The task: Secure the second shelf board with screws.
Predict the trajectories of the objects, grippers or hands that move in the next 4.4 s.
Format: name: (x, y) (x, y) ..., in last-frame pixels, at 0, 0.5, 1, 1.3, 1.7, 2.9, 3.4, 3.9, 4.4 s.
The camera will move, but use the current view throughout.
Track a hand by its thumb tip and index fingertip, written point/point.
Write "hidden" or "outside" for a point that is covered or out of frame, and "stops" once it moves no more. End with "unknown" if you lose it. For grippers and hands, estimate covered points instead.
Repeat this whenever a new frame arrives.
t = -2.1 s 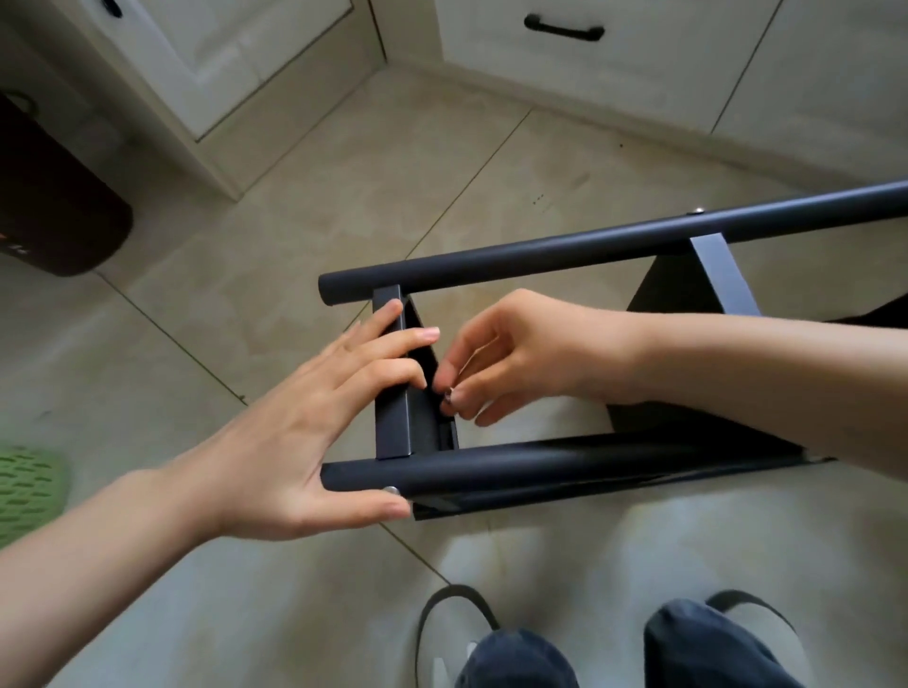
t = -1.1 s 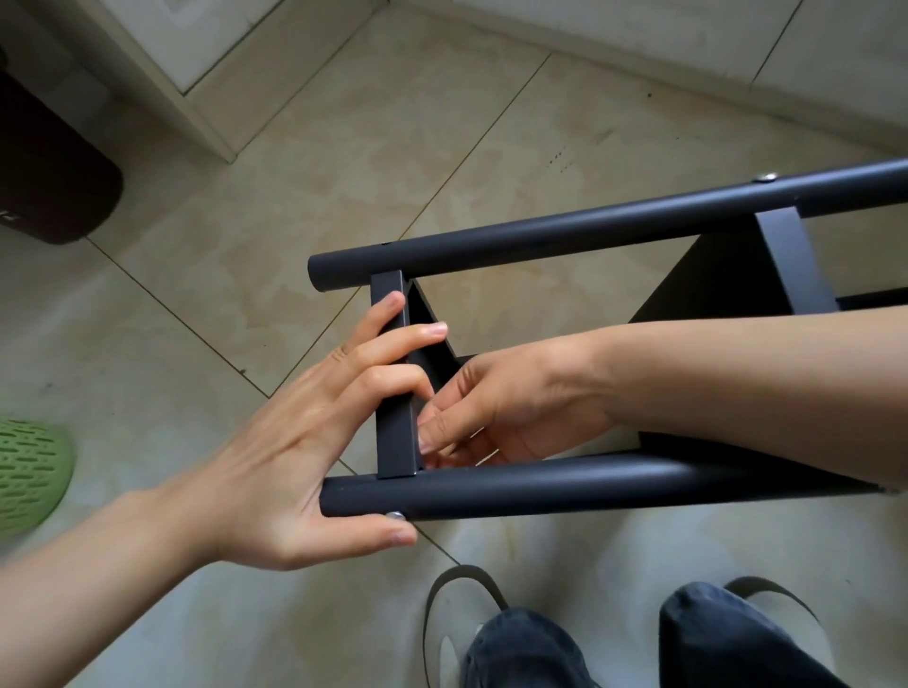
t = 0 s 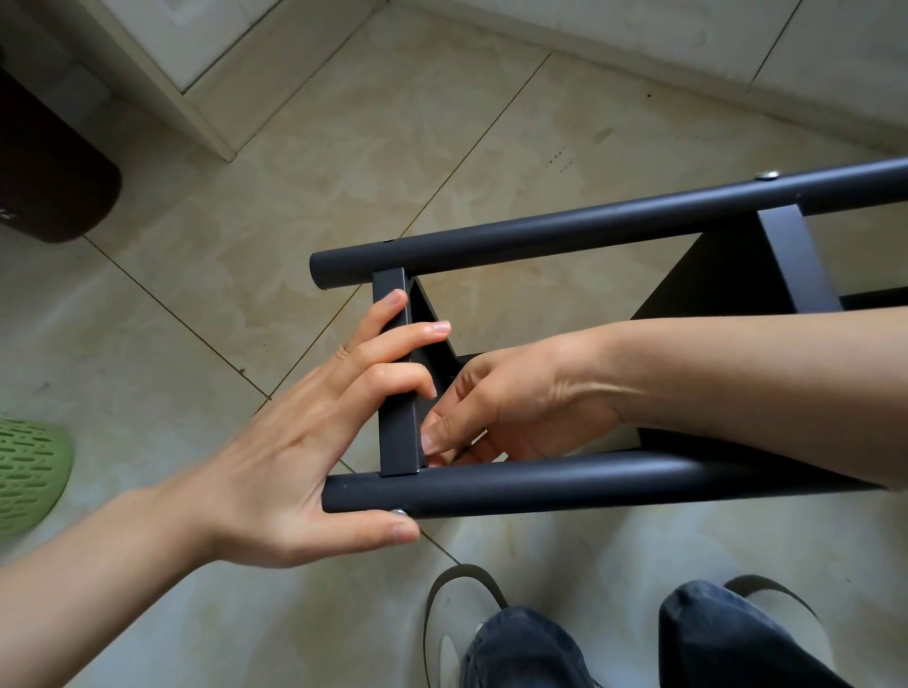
left hand: (436, 509)/(440, 397) (436, 509)/(441, 401) (437, 506)/(441, 401) (431, 511)/(442, 402) (435, 510)/(442, 402) (438, 505)/(439, 401) (441, 503)/(440, 401) (430, 510)/(438, 400) (429, 513)/(435, 345)
right hand: (416, 452)/(427, 468) (415, 454)/(427, 469) (411, 448)/(431, 464) (415, 453)/(426, 467) (414, 453)/(427, 464) (416, 451)/(424, 466) (417, 452)/(420, 469) (415, 450)/(421, 470) (447, 447)/(422, 463)

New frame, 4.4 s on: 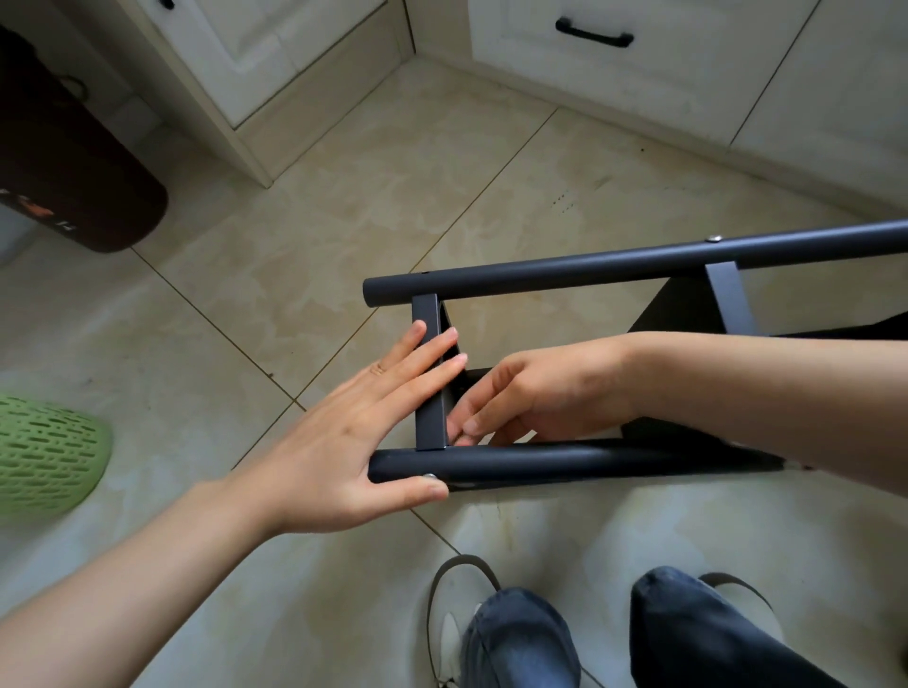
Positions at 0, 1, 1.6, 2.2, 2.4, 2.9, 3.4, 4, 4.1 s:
black three-tier shelf rack: (688, 319) (702, 392) (702, 322) (902, 85) outside hidden hidden hidden hidden
left hand: (451, 480)/(460, 354) (470, 387)/(450, 399) (444, 297)/(435, 323) unknown
right hand: (464, 434)/(446, 444) (575, 256)/(549, 226) (601, 156)/(565, 148) outside outside unknown

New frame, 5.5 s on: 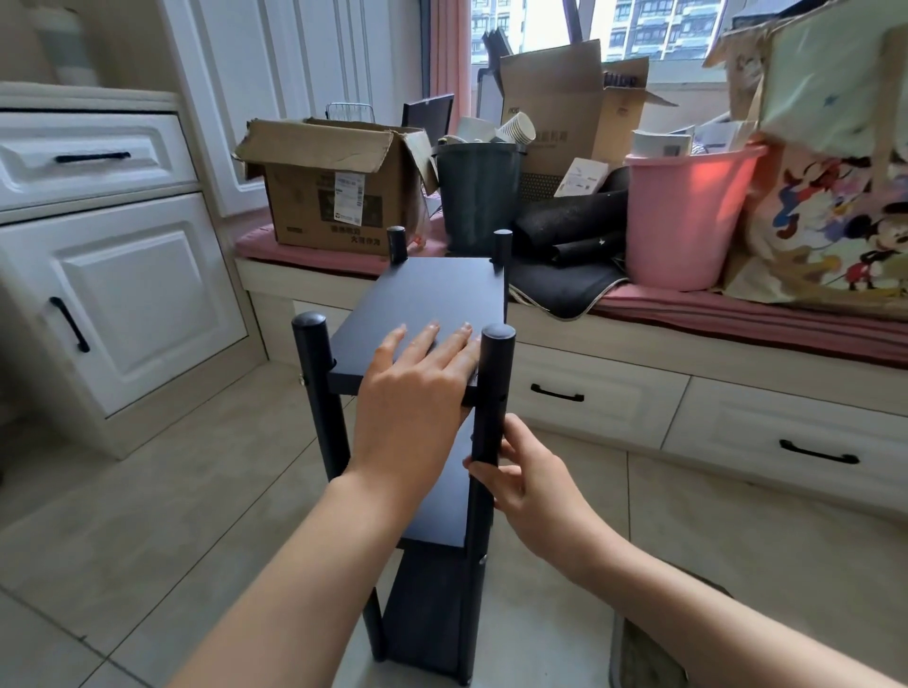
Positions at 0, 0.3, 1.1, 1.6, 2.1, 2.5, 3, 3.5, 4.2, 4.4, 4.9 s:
black three-tier shelf rack: (443, 496) (436, 493) (444, 512) (454, 502) (458, 494) (464, 480) (473, 473) stops
translucent gray plastic bin: (653, 653) (653, 653) (653, 653) (653, 653) (653, 653) (653, 653) (653, 653) (679, 651) (607, 644) stops
left hand: (458, 384)/(467, 340) (444, 387)/(450, 334) (485, 409)/(469, 338) (540, 409)/(493, 341) (545, 401)/(493, 338) (536, 393)/(490, 345) (530, 383)/(489, 354) (531, 382)/(495, 358) (532, 385)/(496, 362) stops
right hand: (472, 463)/(474, 444) (473, 462)/(472, 439) (475, 465)/(471, 455) (488, 451)/(488, 444) (488, 447)/(484, 435) (530, 469)/(526, 440) (633, 585)/(634, 604) (611, 618)/(621, 652) (580, 616)/(589, 626) (604, 620)/(598, 627) (590, 614)/(579, 610)

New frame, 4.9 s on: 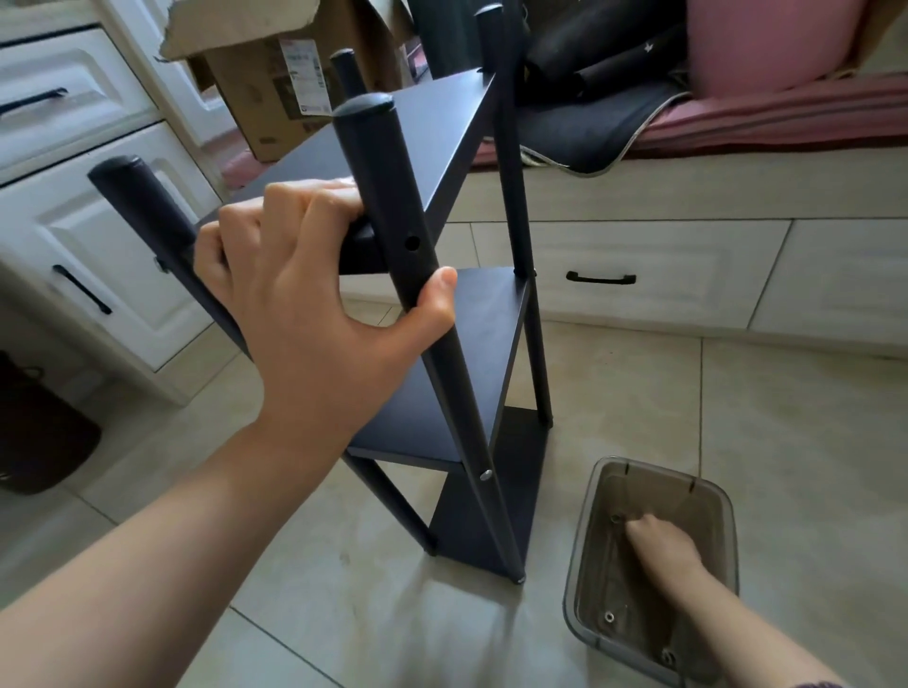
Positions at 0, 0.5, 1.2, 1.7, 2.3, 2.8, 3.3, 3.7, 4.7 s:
long silver screw: hidden hidden (424, 197) (387, 249) (395, 252) (390, 247) (392, 251) (387, 250) (386, 246)
left hand: (435, 253)/(374, 236) (442, 258)/(384, 220) (448, 297)/(378, 201) (426, 333)/(370, 194) (418, 334)/(369, 190) (390, 321)/(367, 178) (382, 282)/(370, 185) (338, 285)/(324, 202) (374, 215)/(407, 224)
right hand: (641, 529)/(630, 523) (624, 509)/(638, 514) (464, 228)/(469, 214) (421, 281)/(434, 253) (421, 293)/(427, 259) (406, 277)/(411, 250) (408, 271)/(401, 238) (402, 270)/(400, 248) (411, 269)/(401, 240)

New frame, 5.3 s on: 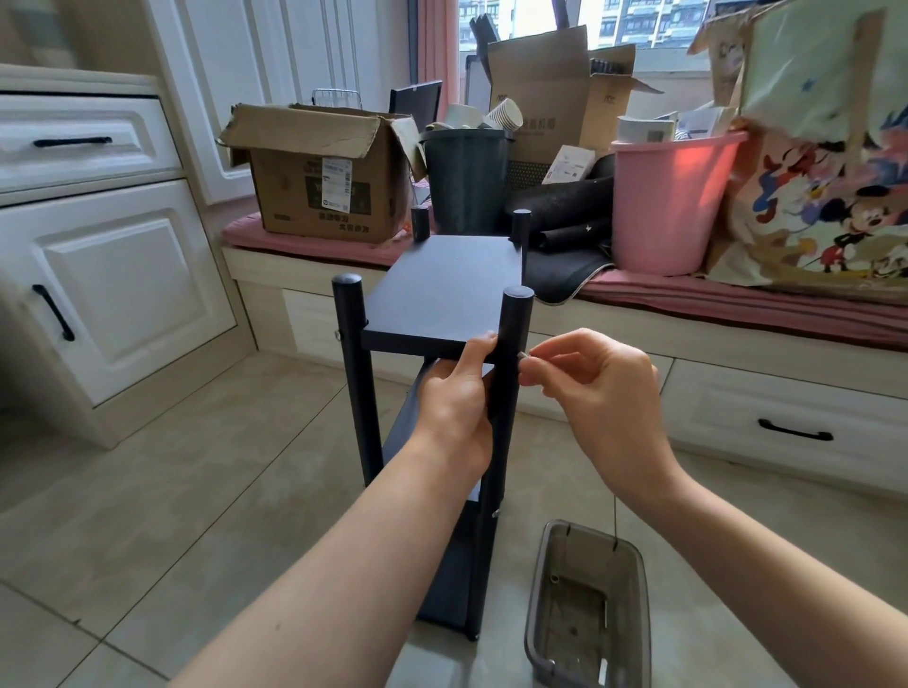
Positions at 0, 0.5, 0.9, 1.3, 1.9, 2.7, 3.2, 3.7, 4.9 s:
black three-tier shelf rack: (447, 340) (447, 340) (447, 340) (447, 340) (447, 340) (447, 340) (462, 460) (463, 455) (510, 433)
left hand: (497, 333)/(508, 344) (492, 331)/(502, 341) (491, 331)/(500, 338) (489, 332)/(502, 339) (489, 331)/(503, 337) (500, 346)/(472, 352) (530, 348)/(483, 301) (538, 342)/(496, 301) (515, 341)/(481, 334)
right hand: (520, 364)/(528, 358) (519, 360)/(523, 353) (520, 363)/(528, 356) (522, 358)/(529, 359) (511, 352)/(522, 358) (557, 307)/(536, 328) (494, 309)/(490, 324) (502, 313)/(490, 327) (554, 644)/(556, 628)

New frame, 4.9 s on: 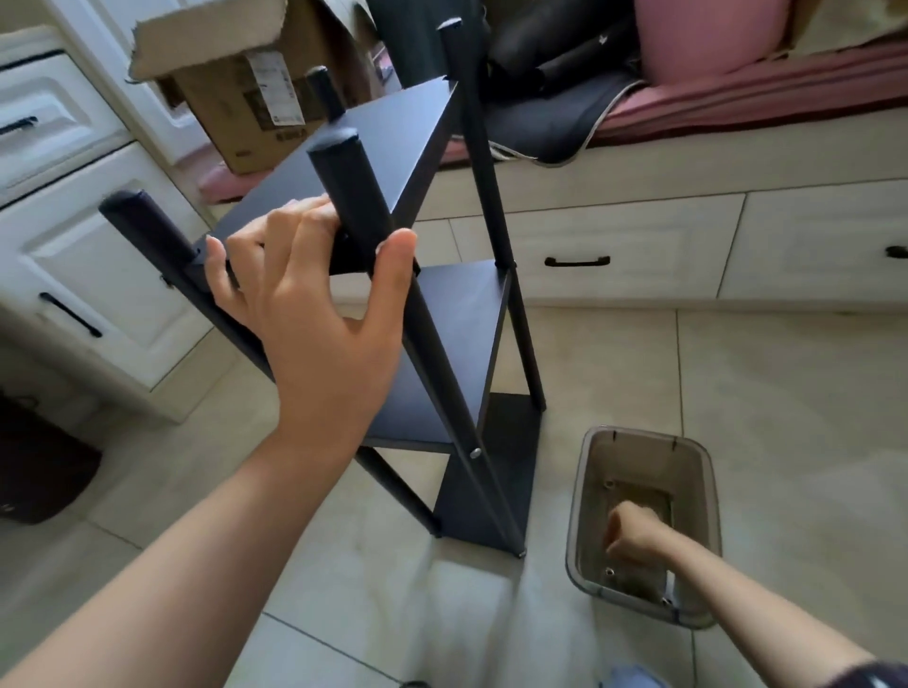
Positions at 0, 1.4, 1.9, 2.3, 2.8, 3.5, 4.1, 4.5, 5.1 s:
black three-tier shelf rack: (433, 362) (431, 382) (381, 392) (244, 375) (242, 408) (329, 437) (343, 451) (352, 443) (373, 439)
long silver screw: hidden hidden hidden hidden hidden hidden (238, 578) (251, 586) (260, 599)
small silver nut: (610, 573) (523, 359) hidden hidden hidden hidden hidden hidden (292, 543)
left hand: (390, 223)/(365, 227) (434, 212)/(395, 219) (350, 192)/(339, 219) (134, 215)/(151, 256) (98, 435)/(119, 426) (225, 558)/(218, 538) (242, 579)/(240, 530) (255, 589)/(256, 529) (270, 599)/(264, 556)
right hand: (608, 556)/(610, 537) (538, 346)/(538, 347) (451, 283)/(439, 319) (284, 286)/(277, 321) (236, 382)/(244, 410) (278, 472)/(291, 490) (293, 500)/(305, 515) (305, 515)/(311, 520) (290, 544)/(289, 545)

